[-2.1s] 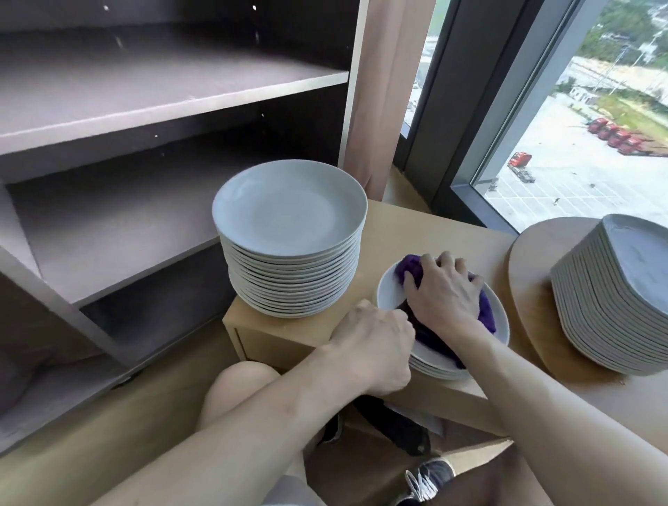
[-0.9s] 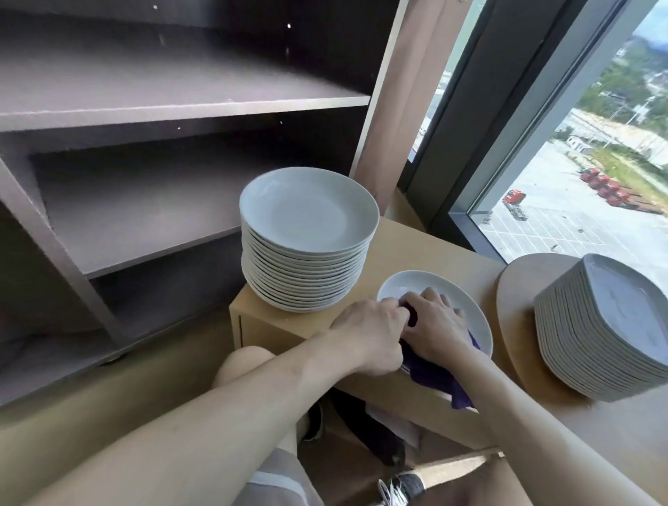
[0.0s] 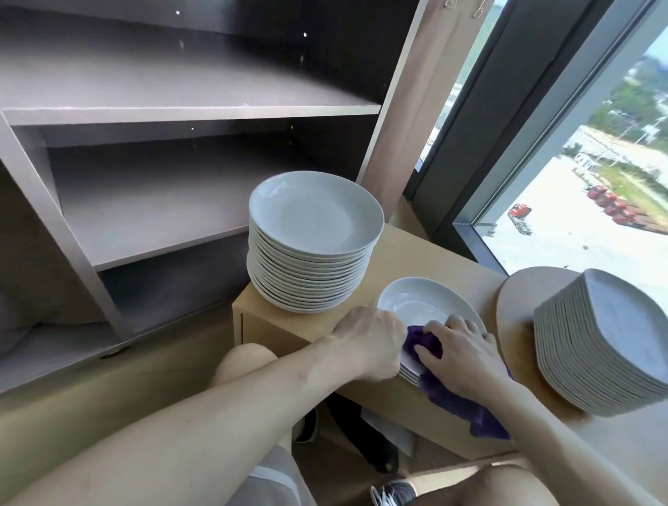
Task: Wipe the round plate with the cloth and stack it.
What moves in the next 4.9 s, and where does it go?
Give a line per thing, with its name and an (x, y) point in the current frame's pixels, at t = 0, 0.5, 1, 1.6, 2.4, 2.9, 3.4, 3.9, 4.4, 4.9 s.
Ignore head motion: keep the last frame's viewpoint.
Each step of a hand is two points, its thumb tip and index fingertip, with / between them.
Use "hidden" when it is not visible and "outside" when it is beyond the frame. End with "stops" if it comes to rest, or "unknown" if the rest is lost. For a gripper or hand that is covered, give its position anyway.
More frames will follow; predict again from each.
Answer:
purple cloth: (447, 384) (432, 363) (431, 346) (452, 370) (476, 396) (477, 396) (476, 397) (482, 396) (484, 391) (487, 391)
left hand: (392, 339)/(392, 339) (407, 345)/(406, 327) (405, 351)/(401, 347) (396, 346)/(396, 346) (390, 352)/(387, 352) (394, 348)/(396, 344) (386, 349)/(389, 350) (367, 346)/(374, 355) (377, 320)/(386, 339) (406, 327)/(408, 323)
right hand: (418, 340)/(424, 335) (398, 327)/(401, 308) (404, 312)/(418, 298) (443, 347)/(446, 319) (477, 365)/(478, 332) (475, 365)/(479, 334) (472, 365)/(480, 336) (482, 362)/(486, 334) (485, 356)/(492, 330) (493, 353)/(500, 325)

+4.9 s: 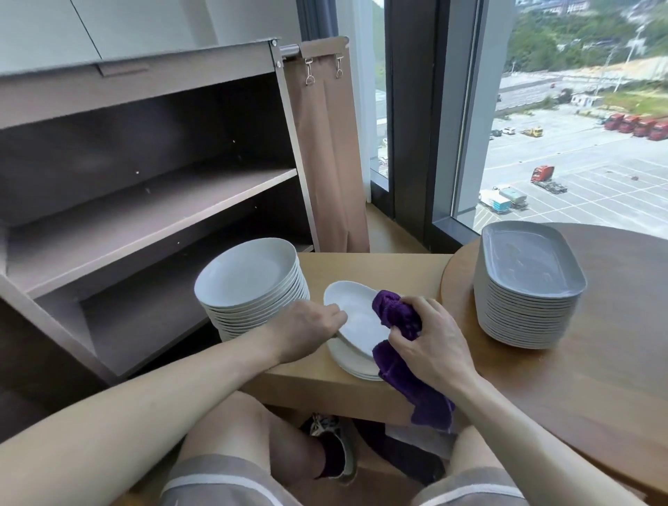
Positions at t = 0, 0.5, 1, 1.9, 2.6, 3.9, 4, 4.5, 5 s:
purple cloth: (402, 360) (387, 362) (384, 371) (386, 373) (418, 354) (377, 356) (371, 347) (406, 349) (385, 374)
round white plate: (365, 318) (321, 256) (264, 260) (246, 268) stops
round white plate: (367, 346) (367, 346) (367, 346) (367, 346) (367, 346) (346, 328) stops
left hand: (330, 333)/(325, 329) (274, 263)/(279, 283) (228, 287)/(242, 287) (265, 291)/(243, 298) (329, 375)/(344, 347) (326, 357)/(337, 358) (324, 359)/(337, 358) (332, 357)/(334, 360) (341, 352)/(332, 348)
right hand: (395, 328)/(397, 303) (379, 335)/(384, 304) (375, 345)/(377, 315) (376, 347)/(376, 321) (408, 323)/(416, 298) (343, 326)/(353, 324) (346, 314)/(355, 312) (379, 311)/(388, 311) (355, 344)/(362, 342)

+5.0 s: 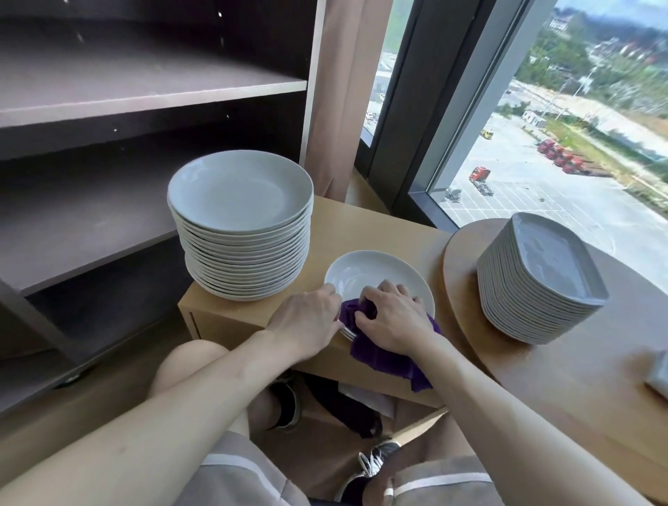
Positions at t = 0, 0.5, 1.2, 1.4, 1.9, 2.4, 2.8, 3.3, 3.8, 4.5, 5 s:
purple cloth: (384, 346) (371, 318) (413, 342) (392, 354) (372, 328) (378, 306) (387, 330) (369, 327) (369, 304) (376, 334) (360, 315)
left hand: (347, 317)/(334, 310) (346, 315)/(337, 314) (343, 318)/(329, 316) (343, 318)/(337, 305) (345, 317)/(335, 299) (346, 318)/(333, 313) (344, 318)/(329, 314) (346, 317)/(335, 311) (345, 317)/(331, 317) (345, 317)/(332, 312) (347, 318)/(341, 298)
right hand: (357, 310)/(362, 307) (342, 283)/(351, 282) (385, 299)/(392, 298) (366, 315)/(370, 313) (338, 286)/(347, 287) (357, 268)/(367, 264) (366, 310)/(366, 277) (344, 302)/(352, 282) (351, 274)/(359, 258) (357, 312)/(363, 291) (340, 292)/(345, 271)

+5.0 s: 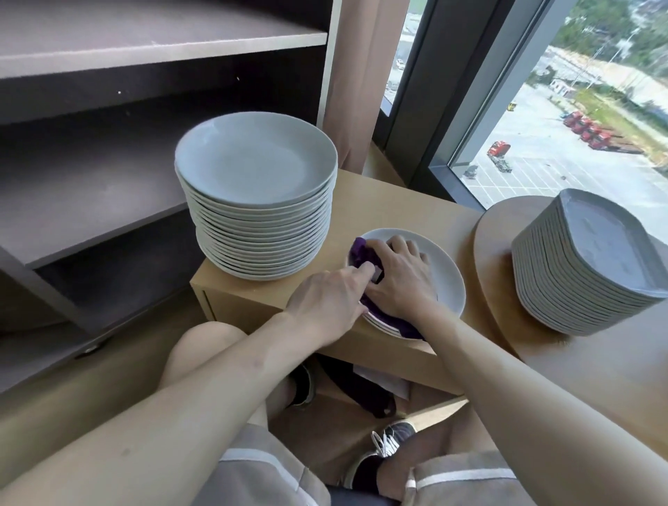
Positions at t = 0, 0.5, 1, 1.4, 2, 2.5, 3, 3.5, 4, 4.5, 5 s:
purple cloth: (382, 297) (394, 292) (399, 308) (438, 339) (448, 357) (450, 355) (454, 356) (456, 351) (464, 336) (465, 334) (455, 337)
round white plate: (407, 281) (404, 281) (404, 280) (402, 281) (399, 281) (402, 277) (399, 271) (377, 244) (374, 161) (279, 137) (266, 155)
left hand: (369, 301)/(364, 280) (370, 301)/(361, 291) (366, 299)/(362, 293) (365, 303)/(361, 300) (360, 302)/(356, 299) (362, 301)/(362, 293) (366, 292)/(363, 278) (392, 254)/(378, 243) (374, 160)/(351, 144) (269, 164)/(238, 149) (268, 210)/(239, 199)
right hand: (361, 273)/(366, 250) (382, 263)/(400, 246) (384, 292)/(395, 271) (424, 310)/(428, 275) (433, 330)/(437, 288) (439, 327)/(446, 285) (435, 329)/(447, 283) (442, 322)/(458, 278) (456, 303)/(477, 263) (462, 301)/(476, 261) (449, 304)/(463, 269)

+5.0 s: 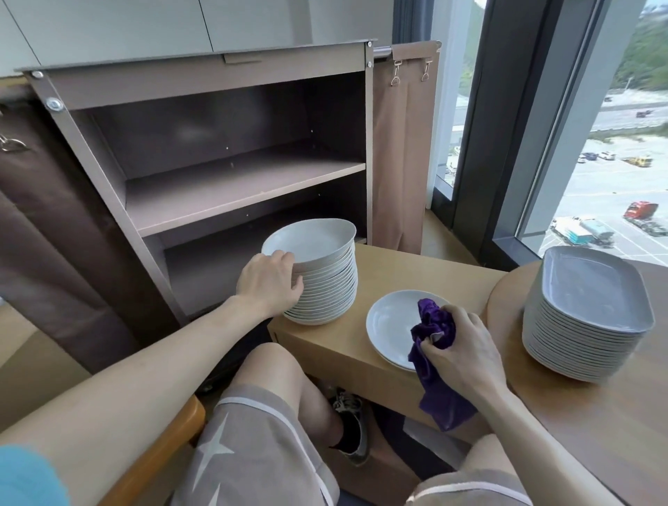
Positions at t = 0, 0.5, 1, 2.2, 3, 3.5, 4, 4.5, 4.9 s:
purple cloth: (435, 363) (434, 367) (441, 367) (408, 331) (407, 362) (418, 341) (397, 360) (431, 384) (461, 357)
round white plate: (414, 329) (414, 329) (414, 329) (395, 320) (400, 328) stops
left hand: (301, 272)/(287, 267) (297, 290)/(290, 265) (362, 363)/(378, 329) (369, 363)/(375, 334) (367, 348)/(377, 334) (380, 354)/(374, 342) (382, 354)/(378, 318) (384, 357)/(366, 340) (382, 358)/(368, 341)
right hand: (428, 335)/(439, 310) (427, 339)/(437, 314) (435, 339)/(443, 316) (394, 306)/(412, 298) (394, 337)/(397, 322) (410, 315)/(419, 310) (383, 328)/(383, 320) (408, 355)/(407, 352) (428, 333)/(438, 323)

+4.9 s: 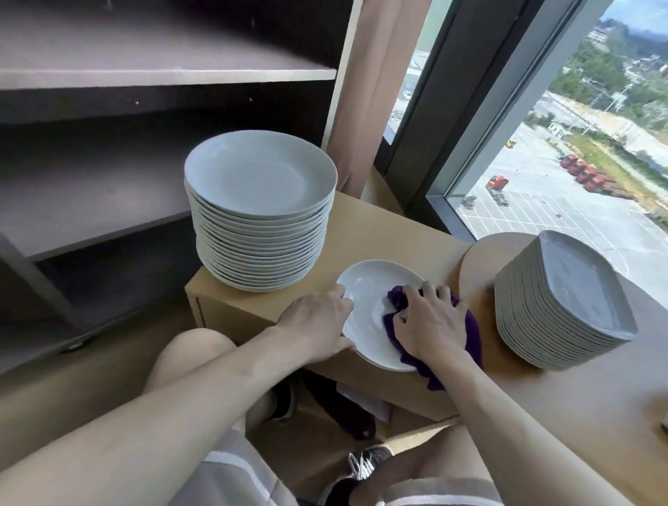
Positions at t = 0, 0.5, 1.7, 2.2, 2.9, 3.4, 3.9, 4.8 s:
purple cloth: (433, 339) (388, 323) (406, 314) (391, 340) (427, 349) (405, 314) (383, 339) (433, 361)
left hand: (355, 344)/(338, 322) (355, 339)/(340, 314) (355, 338)/(341, 315) (350, 328)/(345, 283) (354, 341)/(335, 325) (356, 342)/(343, 313) (359, 339)/(340, 315) (340, 355)/(359, 342)
right hand: (401, 310)/(408, 296) (362, 293)/(360, 283) (376, 287)/(388, 279) (344, 303)/(341, 295) (398, 312)/(397, 315) (361, 292)/(367, 278) (364, 329)/(358, 294) (429, 339)/(439, 301)

